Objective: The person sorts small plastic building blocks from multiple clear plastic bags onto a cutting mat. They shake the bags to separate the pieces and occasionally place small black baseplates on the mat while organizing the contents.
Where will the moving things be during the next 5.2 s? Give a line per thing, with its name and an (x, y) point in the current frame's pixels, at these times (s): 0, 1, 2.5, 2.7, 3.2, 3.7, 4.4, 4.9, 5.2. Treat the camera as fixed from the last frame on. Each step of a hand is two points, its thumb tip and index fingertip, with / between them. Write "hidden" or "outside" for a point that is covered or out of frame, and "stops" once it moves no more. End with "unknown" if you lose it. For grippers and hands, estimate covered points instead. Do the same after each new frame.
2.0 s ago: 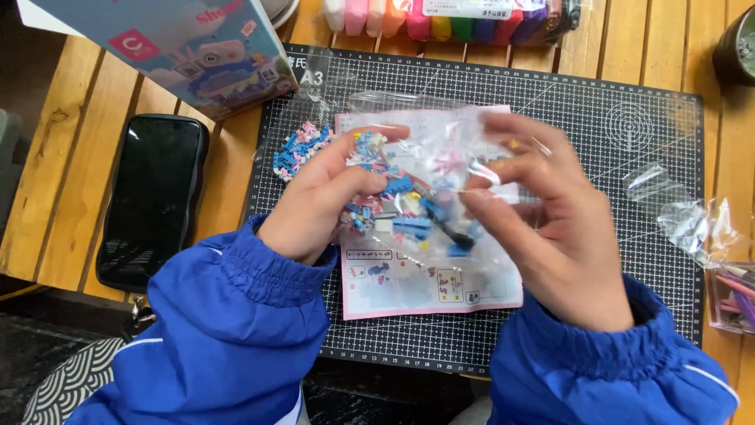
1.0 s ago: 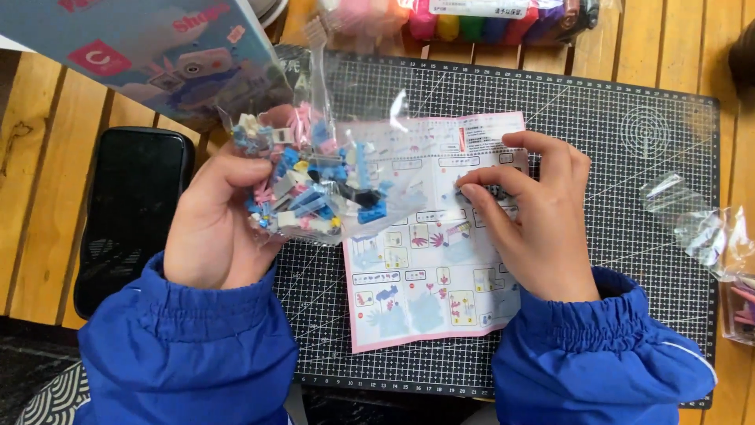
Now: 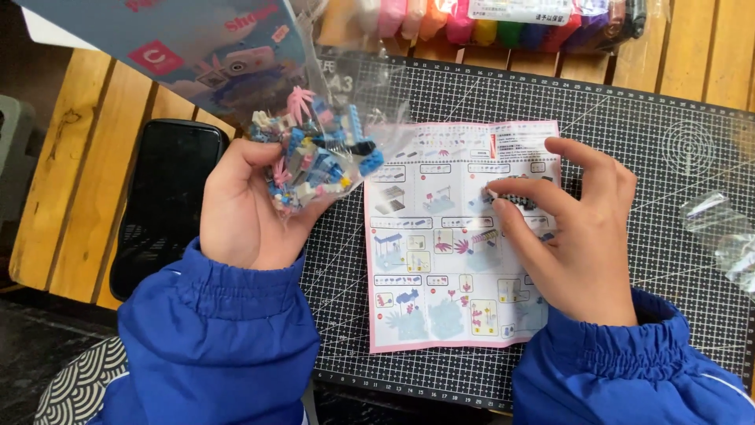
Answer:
clear plastic bag of mixed building blocks with pink leaf pieces: (319, 148) (326, 154) outside outside outside outside (386, 351) (391, 355) (392, 356)
tiny dark gray building block: (488, 196) (494, 213) stops
tiny dark gray building block: hidden hidden hidden hidden hidden hidden (551, 265) (490, 235) hidden
left hand: (275, 142)/(294, 113) (280, 154)/(296, 136) outside/(385, 406) outside outside/(406, 419) (404, 410)/(411, 346) (347, 355)/(350, 308) stops
right hand: (499, 204)/(494, 191) (493, 227)/(494, 205) outside outside outside outside (560, 269)/(565, 268) (496, 237)/(499, 237) (537, 285)/(532, 278)

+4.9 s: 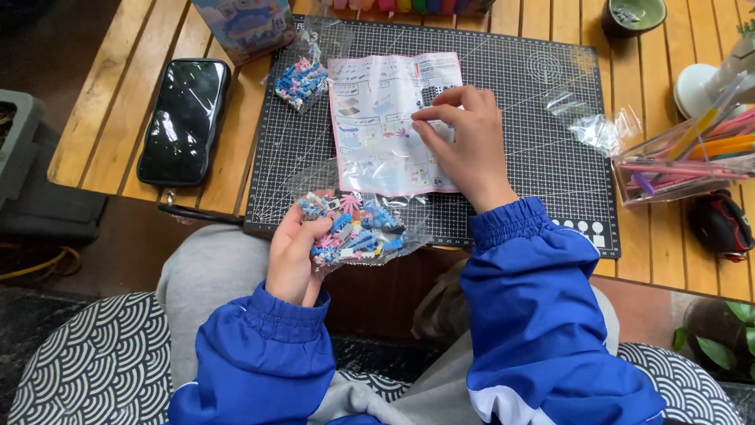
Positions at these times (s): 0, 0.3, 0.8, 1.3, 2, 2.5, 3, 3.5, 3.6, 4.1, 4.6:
clear plastic bag of mixed building blocks with pink leaf pieces: (357, 221) (358, 220) (369, 230) (385, 240) (406, 242) (404, 243) (401, 242) (399, 243) (400, 241) (404, 233) (404, 233)
left hand: (327, 217)/(327, 194) (326, 217)/(326, 194) (341, 224)/(337, 196) (346, 229)/(359, 199) (360, 262)/(367, 193) (361, 246)/(366, 192) (358, 241)/(368, 200) (357, 235)/(364, 196) (365, 248)/(361, 194) (375, 259)/(350, 191) (376, 261)/(349, 191)
right hand: (419, 121)/(420, 120) (438, 124)/(434, 120) (447, 211)/(444, 197) (427, 242)/(405, 223) (424, 226)/(404, 230) (430, 213)/(396, 215) (423, 218)/(391, 213) (417, 226)/(380, 227) (413, 215)/(381, 223) (423, 218)/(389, 225) (427, 215)/(408, 238)

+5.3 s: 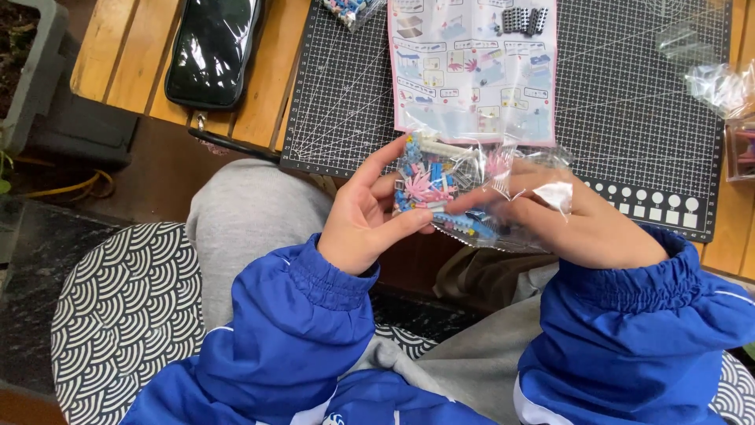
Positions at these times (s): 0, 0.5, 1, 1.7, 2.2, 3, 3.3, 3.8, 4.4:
clear plastic bag of mixed building blocks with pink leaf pieces: (466, 189) (476, 177) (478, 175) (478, 175) (474, 181) (470, 182) (470, 182) (470, 180) (464, 182)
left hand: (427, 216)/(406, 138) (414, 201)/(404, 129) (413, 201)/(406, 130) (409, 204)/(409, 131) (425, 218)/(410, 134) (425, 210)/(406, 132) (427, 213)/(408, 146) (426, 208)/(406, 147) (430, 212)/(408, 157)
right hand: (497, 197)/(450, 206) (510, 169)/(480, 177) (502, 177)/(475, 159) (503, 175)/(477, 160) (500, 171)/(465, 205) (467, 197)/(449, 190) (465, 193)/(454, 188) (463, 203)/(455, 198) (452, 206)/(452, 191)

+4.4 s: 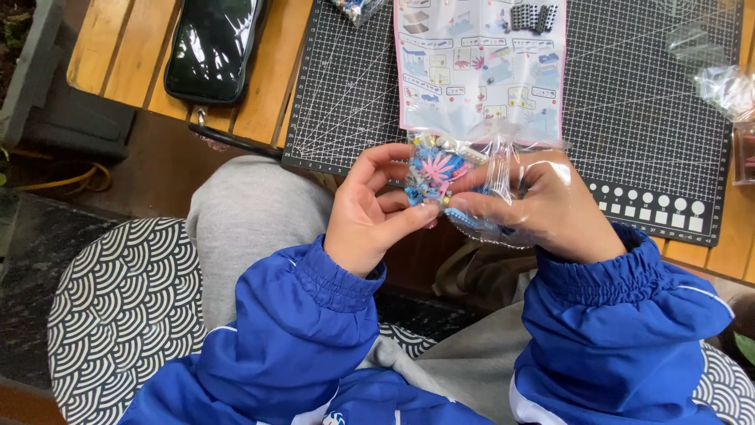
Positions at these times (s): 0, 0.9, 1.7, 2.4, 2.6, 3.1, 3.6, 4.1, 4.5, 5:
clear plastic bag of mixed building blocks with pink leaf pieces: (470, 182) (463, 161) (467, 167) (455, 170) (452, 170) (442, 167) (441, 162) (457, 162) (418, 136) (350, 110)
tiny dark gray building block: hidden hidden hidden hidden hidden hidden hidden hidden (551, 57) (488, 78)
left hand: (435, 212)/(413, 156) (420, 200)/(398, 146) (416, 196)/(412, 153) (415, 195)/(411, 159) (415, 196)/(411, 164) (415, 194)/(409, 168) (410, 187)/(406, 166) (409, 184)/(404, 158) (380, 171)/(370, 143) (330, 161)/(318, 140)
right hand: (457, 206)/(457, 191) (463, 166)/(462, 156) (468, 175)/(462, 164) (450, 191)/(442, 175) (445, 189)/(441, 175) (437, 185)/(440, 172) (440, 174)/(448, 161) (471, 178)/(472, 171) (543, 67)/(554, 63) (499, 81)/(503, 80)

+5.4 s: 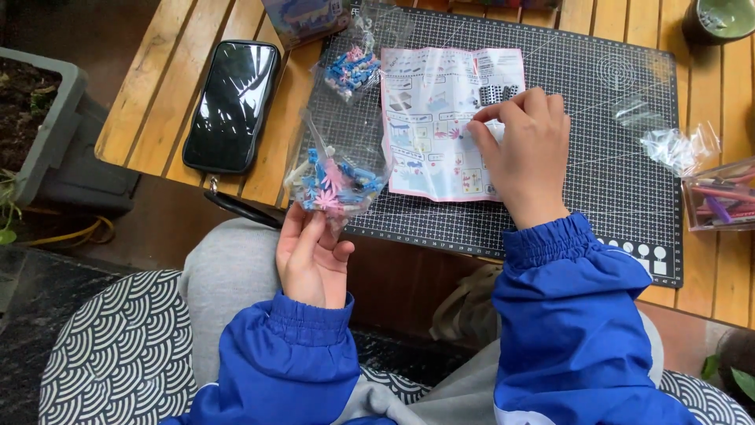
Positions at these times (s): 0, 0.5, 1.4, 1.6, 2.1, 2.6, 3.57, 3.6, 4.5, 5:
clear plastic bag of mixed building blocks with pink leaf pieces: (336, 171) (339, 170) (432, 213) (447, 229) (448, 236) (449, 231) (441, 224) (441, 224) (444, 222) (446, 220)
left hand: (320, 215)/(309, 199) (322, 215)/(310, 200) (385, 240)/(377, 207) (399, 250)/(395, 215) (403, 254)/(401, 220) (400, 249)/(395, 214) (408, 266)/(389, 204) (407, 266)/(389, 204) (393, 248)/(392, 206) (392, 247)/(386, 204)
right hand: (478, 121)/(485, 124) (479, 123)/(482, 124) (488, 196)/(476, 191) (477, 222)/(469, 242) (461, 234)/(441, 253) (464, 227)/(461, 256) (456, 216)/(426, 226) (454, 216)/(424, 223) (450, 215)/(429, 233) (448, 217)/(421, 198)

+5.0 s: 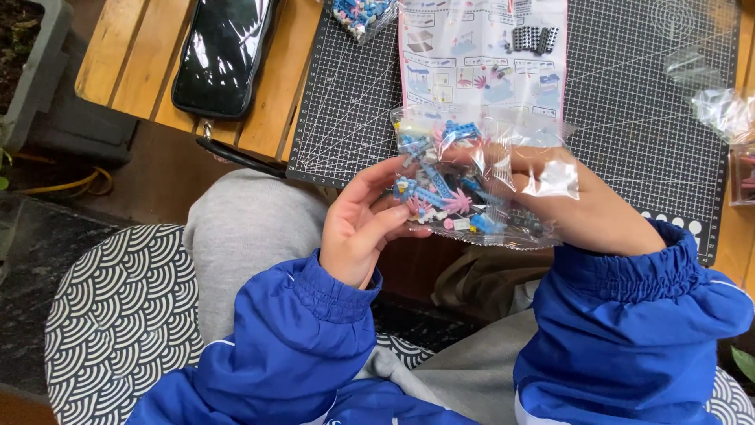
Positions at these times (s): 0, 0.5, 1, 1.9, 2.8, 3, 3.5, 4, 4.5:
clear plastic bag of mixed building blocks with pink leaf pieces: (470, 183) (463, 183) (457, 200) (465, 200) (473, 192) (481, 197) (463, 212) (461, 213) (455, 208)
left hand: (406, 211)/(401, 163) (405, 215)/(400, 170) (398, 208)/(397, 188) (391, 202)/(389, 172) (400, 203)/(389, 165) (384, 210)/(393, 161) (421, 229)/(433, 188) (428, 219)/(462, 224) (423, 207)/(456, 234)
right hand: (476, 178)/(443, 157) (480, 178)/(453, 191) (492, 191)/(468, 207) (492, 188)/(455, 170) (495, 183)/(469, 169) (520, 176)/(491, 168) (522, 176)/(451, 194) (498, 145)/(482, 197) (518, 187)/(489, 178)

